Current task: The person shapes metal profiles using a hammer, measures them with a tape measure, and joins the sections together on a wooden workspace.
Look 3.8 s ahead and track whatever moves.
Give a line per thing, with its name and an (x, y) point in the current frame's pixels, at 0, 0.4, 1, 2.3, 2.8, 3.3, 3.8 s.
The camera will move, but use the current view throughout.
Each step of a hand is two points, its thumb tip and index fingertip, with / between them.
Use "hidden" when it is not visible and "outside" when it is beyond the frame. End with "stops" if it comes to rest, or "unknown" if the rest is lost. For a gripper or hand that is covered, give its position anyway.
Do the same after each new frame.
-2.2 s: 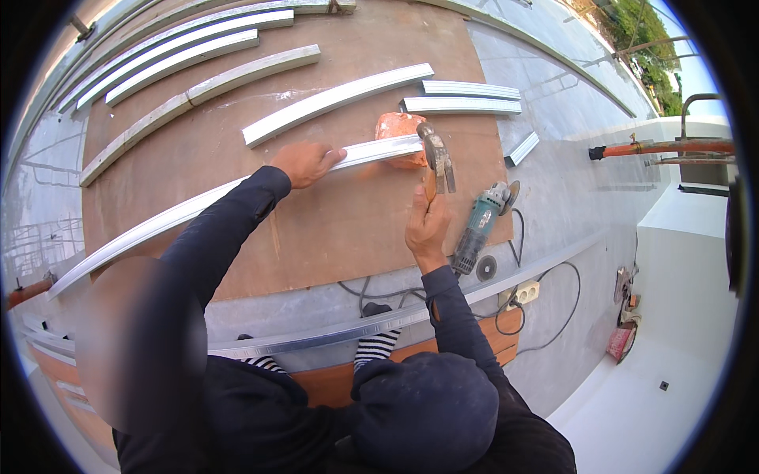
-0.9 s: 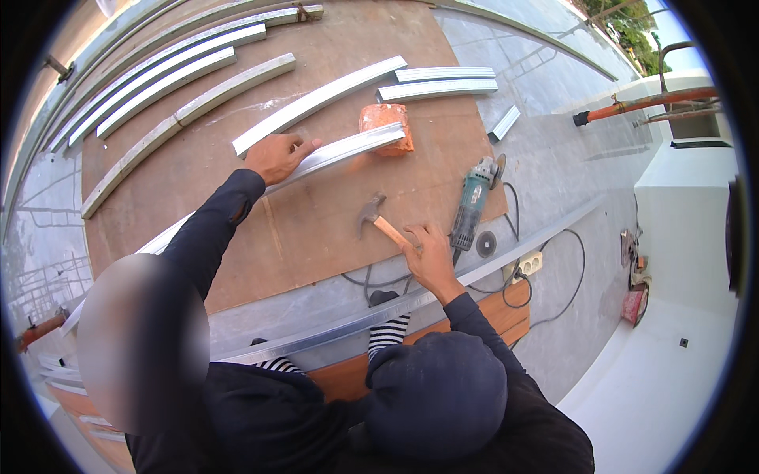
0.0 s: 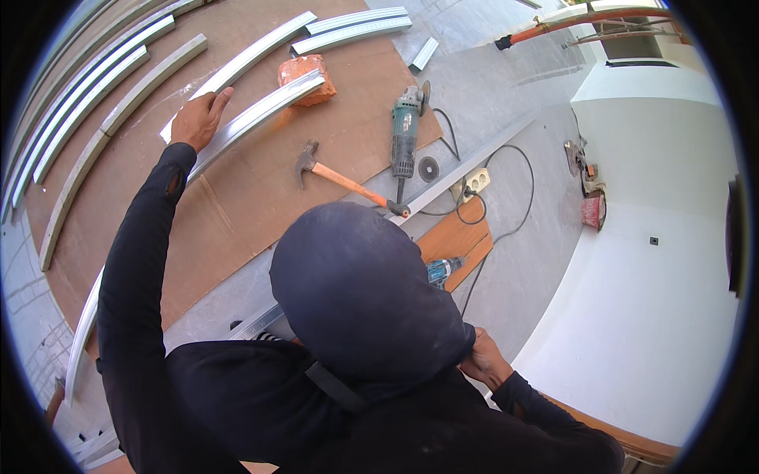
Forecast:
tape measure with green blade: hidden hidden hidden (437, 336) (326, 149) (246, 160) (250, 177)
left hand: (230, 90)/(214, 109) (203, 109)/(192, 130) (324, 246)/(286, 217) (323, 359)/(343, 335) (360, 193)/(321, 121) (257, 180)/(232, 158) (235, 187)/(223, 193)
right hand: (457, 332)/(450, 338) (420, 360)/(410, 360) (391, 334)/(379, 328) (448, 330)/(423, 324) (358, 165)/(349, 129) (266, 172)/(257, 136) (253, 190)/(220, 164)

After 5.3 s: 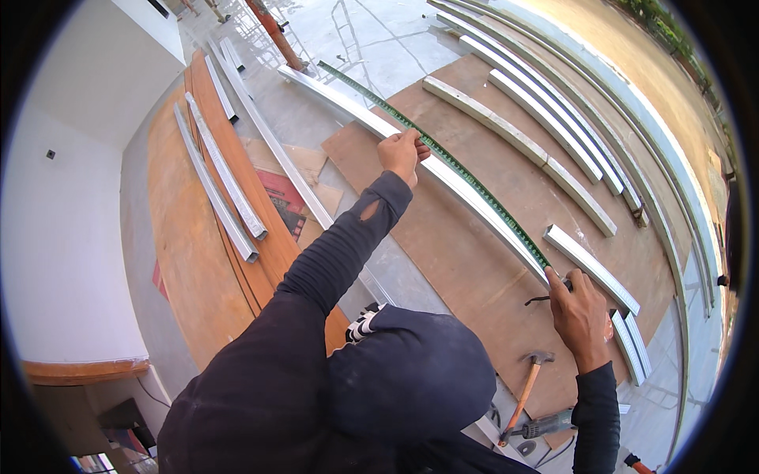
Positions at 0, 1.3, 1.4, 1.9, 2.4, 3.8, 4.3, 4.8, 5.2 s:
tape measure with green blade: (567, 284) (573, 259) (581, 264) (555, 276) (610, 341) (619, 360) (616, 360) (612, 356) (613, 355)
left hand: (414, 129)/(414, 134) (362, 102)/(361, 104) (359, 97)/(353, 100) (474, 215)/(501, 191) (471, 211)/(482, 197) stops
right hand: (561, 297)/(554, 272) (566, 268)/(561, 251) (567, 267)/(562, 250) (549, 275)/(553, 253) (602, 345)/(611, 331) (610, 361)/(617, 350) (606, 363)/(613, 352) (603, 358)/(611, 348) (603, 356)/(610, 346)

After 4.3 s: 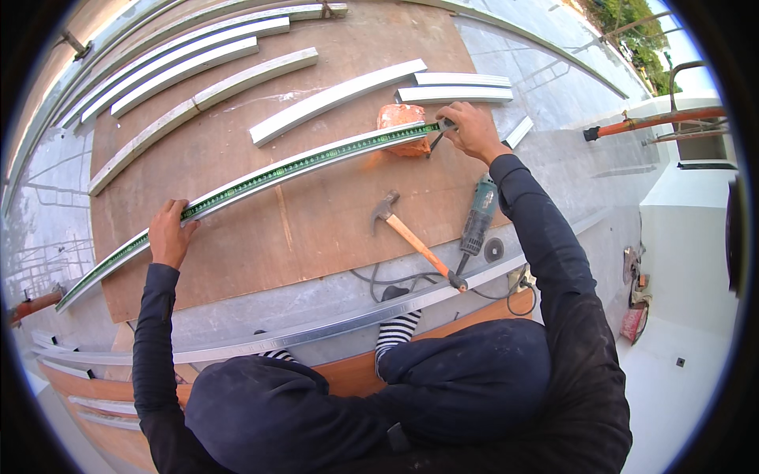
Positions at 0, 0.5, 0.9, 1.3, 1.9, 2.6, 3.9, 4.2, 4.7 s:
tape measure with green blade: (448, 122) (439, 125) (437, 124) (440, 127) (352, 177) (343, 206) (348, 234) (317, 237) (277, 240)
left hand: (194, 223)/(186, 204) (195, 223)/(187, 204) (193, 223)/(184, 204) (194, 224)/(180, 212) (183, 235)/(172, 235) (211, 279)/(206, 283) (246, 233)/(237, 231) (295, 225)/(286, 215) (264, 218)/(288, 222)
right hand: (448, 131)/(441, 117) (438, 133)/(432, 119) (436, 132)/(430, 119) (439, 136)/(432, 118) (355, 191)/(356, 169) (343, 218)/(336, 198) (343, 249)/(344, 228) (309, 252)/(319, 232) (360, 180)/(364, 168)

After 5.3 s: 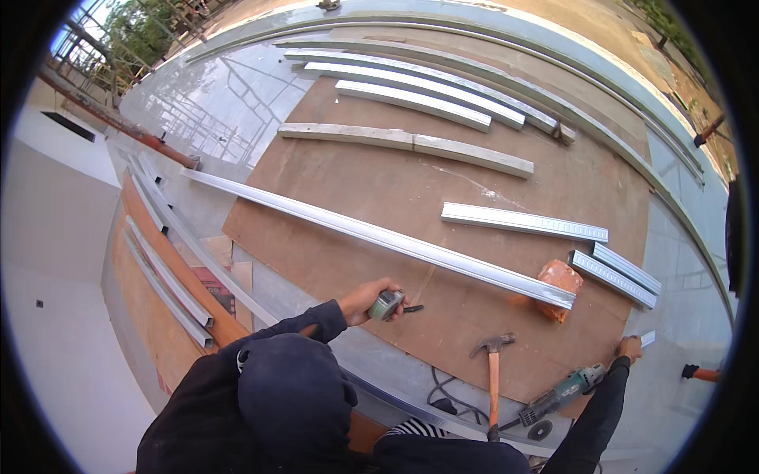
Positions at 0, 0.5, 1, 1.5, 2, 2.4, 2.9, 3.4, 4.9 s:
tape measure with green blade: (385, 305) (389, 313) (349, 313) (383, 349) (357, 286) (366, 297) (352, 301) (357, 301) (357, 319)
short silver metal profile: (640, 342) (587, 283) (407, 313) (415, 301) (415, 301) (417, 307) (412, 314) (411, 316) (419, 321)
left hand: (391, 288)/(401, 303) (398, 293)/(405, 304) (365, 288)/(370, 297) (383, 366)/(390, 345) (368, 285)/(374, 269) (375, 302)/(379, 292) (361, 303)/(371, 286) (365, 304)/(374, 296) (361, 331)/(371, 310)
right hand: (625, 338)/(629, 337) (601, 323)/(599, 297) (401, 352)/(417, 327) (397, 349)/(396, 347) (454, 337)/(456, 333) (450, 329)/(453, 326) (454, 325)/(457, 322) stops

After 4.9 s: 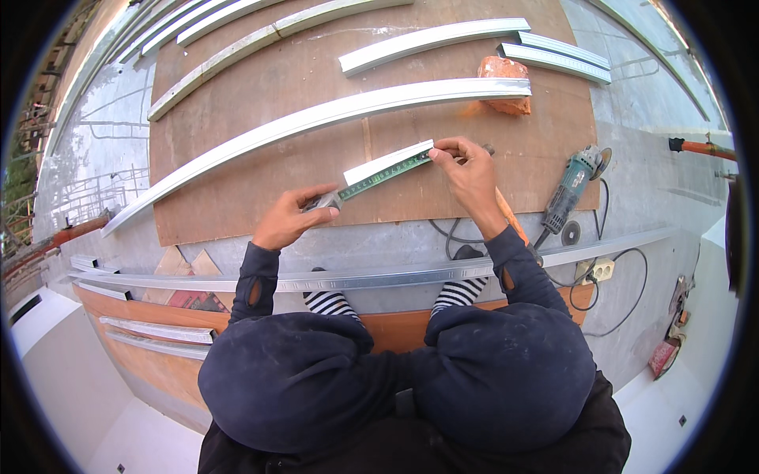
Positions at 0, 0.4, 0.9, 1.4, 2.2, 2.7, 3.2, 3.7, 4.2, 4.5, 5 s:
long silver metal profile: (291, 123) (291, 123) (291, 123) (288, 131) (271, 153) (255, 182) (258, 191) stops
short silver metal profile: (389, 164) (391, 166) (481, 131) (572, 125) (583, 137) (563, 144) (559, 144) (560, 147) (556, 148) (559, 151) (571, 158)
left hand: (336, 214)/(335, 190) (346, 224)/(333, 189) (317, 160)/(308, 136) (398, 108)/(391, 62) (383, 141)/(389, 112) (457, 171)/(437, 136) (463, 169)/(451, 133) (457, 178)/(445, 132) (459, 178)/(452, 137) (465, 182)/(451, 148) (469, 173)/(453, 140)
right hand: (432, 153)/(435, 150) (398, 184)/(391, 168) (467, 149)/(475, 129) (568, 123)/(565, 122) (578, 127)/(572, 129) (550, 151)/(544, 136) (538, 157)/(537, 129) (538, 161)/(542, 122) (544, 164)/(531, 129) (554, 171)/(533, 129) (556, 166)/(545, 139)

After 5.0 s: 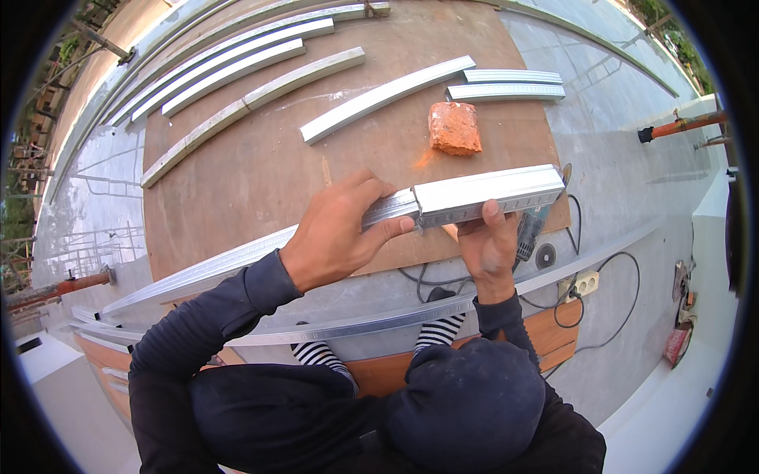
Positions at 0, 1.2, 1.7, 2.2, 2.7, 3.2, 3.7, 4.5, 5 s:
long silver metal profile: (247, 257) (256, 248) (246, 256) (253, 268) (247, 267) (245, 268) (238, 275) (240, 288) (250, 285)
short silver metal profile: (487, 196) (512, 180) (467, 209) (471, 227) (470, 224) (470, 222) (464, 223) (454, 234) (463, 230)
left hand: (405, 226)/(391, 198) (403, 218)/(388, 191) (389, 224)/(383, 189) (396, 242)/(391, 208) (394, 243)/(389, 209) (394, 241)/(389, 206) (384, 253)/(385, 220) (373, 278)/(383, 243) (372, 270)/(382, 236)
right hand: (491, 202)/(484, 178) (490, 202)/(498, 151) (456, 231)/(463, 197) (457, 251)/(443, 215) (454, 244)/(442, 203) (439, 244)/(440, 208) (430, 243)/(427, 209) (421, 257)/(424, 223) (424, 257)/(431, 223)

